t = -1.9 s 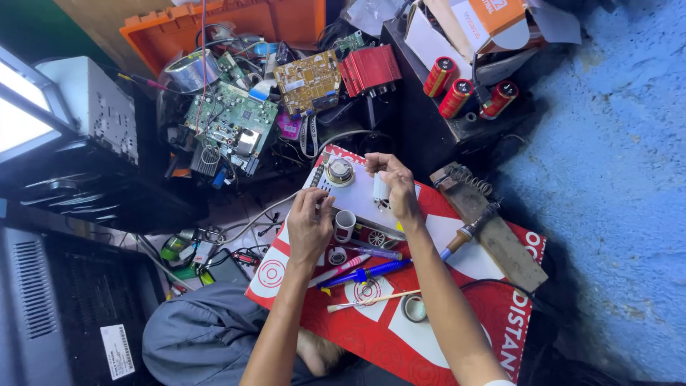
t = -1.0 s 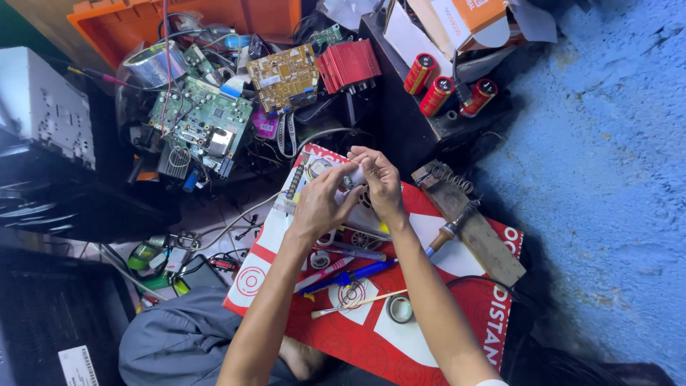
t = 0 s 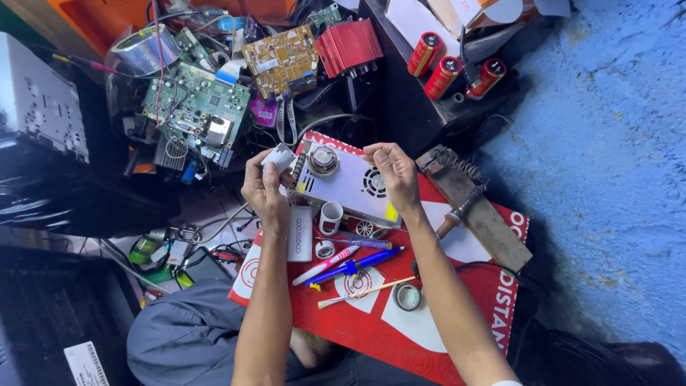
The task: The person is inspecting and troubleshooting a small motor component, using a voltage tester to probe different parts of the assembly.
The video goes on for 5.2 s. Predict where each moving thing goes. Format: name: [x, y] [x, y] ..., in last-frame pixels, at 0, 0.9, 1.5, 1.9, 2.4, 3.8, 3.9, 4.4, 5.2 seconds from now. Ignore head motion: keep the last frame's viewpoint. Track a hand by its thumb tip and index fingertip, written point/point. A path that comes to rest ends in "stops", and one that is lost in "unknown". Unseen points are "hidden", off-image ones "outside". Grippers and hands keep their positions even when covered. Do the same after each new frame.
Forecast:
white cylindrical fan motor assembly: [279, 159] [304, 178] [285, 186] [287, 185] [289, 187] [372, 153] [378, 154] [379, 176] [367, 178]
white plastic sleeve with oval cutout: [330, 218] [367, 225] [367, 239] [359, 248] stops
left hand: [266, 162]/[273, 151] [302, 185]/[295, 167] [278, 188]/[280, 178] [281, 189]/[283, 177] [283, 189]/[285, 177] [384, 155]/[376, 135] [388, 162]/[380, 142] [313, 137]/[315, 125] [329, 169]/[329, 143]
right hand: [376, 151]/[366, 150] [368, 216]/[381, 221] [369, 225]/[377, 234] [364, 236]/[370, 239] [361, 233]/[369, 237] [402, 140]/[386, 129] [397, 136]/[376, 135] [384, 149]/[369, 153] [368, 156]/[355, 159]

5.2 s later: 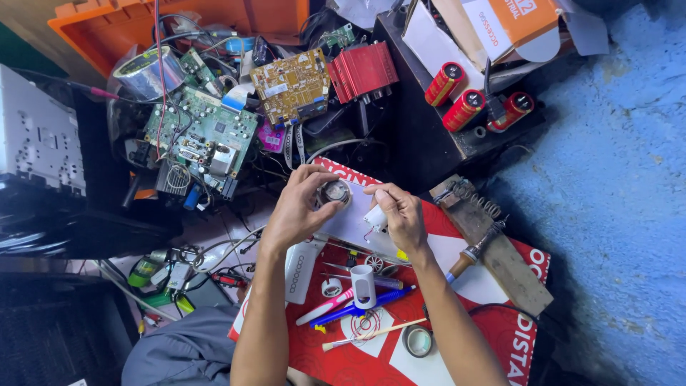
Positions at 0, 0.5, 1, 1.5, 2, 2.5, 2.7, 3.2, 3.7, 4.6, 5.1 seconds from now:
white cylindrical fan motor assembly: [377, 217] [378, 216] [380, 216] [382, 218] [383, 216] [386, 205] [387, 202] stops
round metal-rimmed cap: [334, 194] [301, 168] [338, 181] [347, 182] [343, 189] [346, 200] [349, 204] hidden hidden hidden hidden
left hand: [336, 204]/[338, 177] [304, 167]/[289, 160] [351, 194]/[328, 171] [358, 198]/[342, 174] [354, 199]/[341, 176] [350, 199]/[349, 190] [376, 219]/[364, 202] [372, 210]/[369, 209] [368, 204]/[365, 205] stops
right hand: [379, 194]/[364, 195] [382, 192]/[364, 194] [386, 188]/[366, 190] [385, 194]/[365, 190] [389, 189]/[368, 185] [401, 183]/[376, 183] [405, 179]/[376, 180] [401, 182]/[373, 181] [380, 198]/[375, 181] [394, 191]/[382, 180] [395, 190]/[383, 181]

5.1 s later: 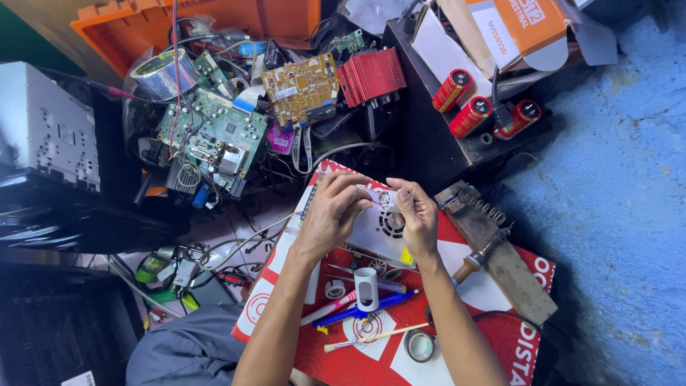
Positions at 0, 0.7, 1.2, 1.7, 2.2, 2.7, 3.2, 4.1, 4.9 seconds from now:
white cylindrical fan motor assembly: [391, 200] [405, 214] [403, 214] [398, 203] [398, 206] [397, 207] [402, 204] [395, 217] [386, 213]
left hand: [374, 201]/[371, 201] [380, 211]/[376, 197] [382, 212]/[379, 201] [387, 220]/[380, 209] [383, 214]/[382, 210] [383, 212]/[381, 209] [389, 223]/[387, 216] [404, 232]/[398, 202] [405, 224]/[374, 204]
right hand: [401, 193]/[389, 183] [414, 191]/[395, 183] [412, 192]/[394, 182] [413, 191]/[398, 179] [410, 202]/[395, 180] [411, 207]/[397, 180] [421, 189]/[400, 178] [430, 185]/[390, 204] [398, 206]/[380, 209]

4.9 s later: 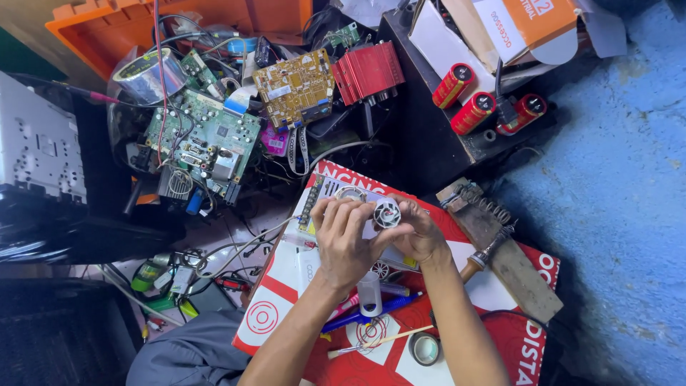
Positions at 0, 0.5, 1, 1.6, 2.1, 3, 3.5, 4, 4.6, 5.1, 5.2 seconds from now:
white cylindrical fan motor assembly: [387, 212] [398, 224] [408, 214] [466, 178] [481, 200] [483, 205] [484, 208] [483, 206] [481, 204] stops
left hand: [407, 224]/[375, 204] [416, 243]/[389, 211] [420, 246]/[394, 197] [471, 199]/[462, 158] [473, 221]/[480, 174] [479, 226]/[480, 179] [476, 227]/[481, 184] [464, 213]/[488, 178] [474, 214]/[484, 173] [463, 213]/[483, 175] [467, 212]/[483, 175]
right hand: [398, 204]/[381, 207] [419, 228]/[400, 227] [429, 204]/[402, 201] [497, 173]/[463, 172] [515, 206]/[487, 195] [517, 207]/[482, 192] [517, 207]/[483, 193] [505, 214]/[490, 188] [502, 212]/[483, 191] [505, 206]/[483, 188] [506, 207]/[481, 188]

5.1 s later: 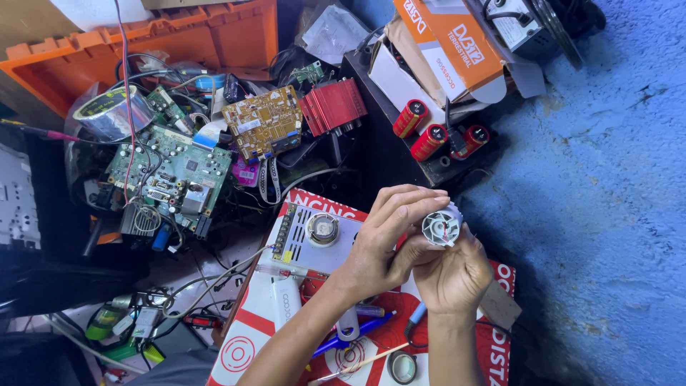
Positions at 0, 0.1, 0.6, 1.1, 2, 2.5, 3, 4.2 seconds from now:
left hand: [430, 239]/[443, 203] [433, 237]/[443, 203] [443, 244]/[442, 199] [442, 241]/[437, 198] [444, 237]/[428, 198] [443, 238]/[428, 200] [443, 238]/[434, 200] [437, 240]/[438, 198]

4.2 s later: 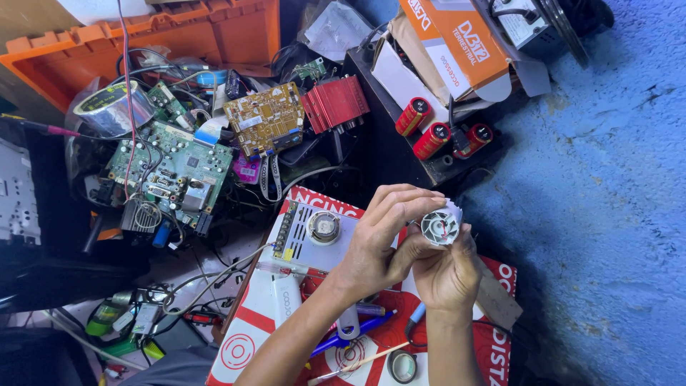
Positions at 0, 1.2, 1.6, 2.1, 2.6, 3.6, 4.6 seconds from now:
left hand: [440, 241]/[442, 199] [443, 241]/[443, 200] [445, 241]/[449, 202] [425, 218]/[434, 202] [412, 211]/[436, 208] [439, 233]/[424, 214] [446, 241]/[428, 201]
right hand: [467, 228]/[452, 215] [467, 229]/[446, 213] [466, 228]/[439, 204] [428, 231]/[462, 225] [415, 230]/[459, 220] [461, 223]/[437, 203] [459, 218]/[432, 202]

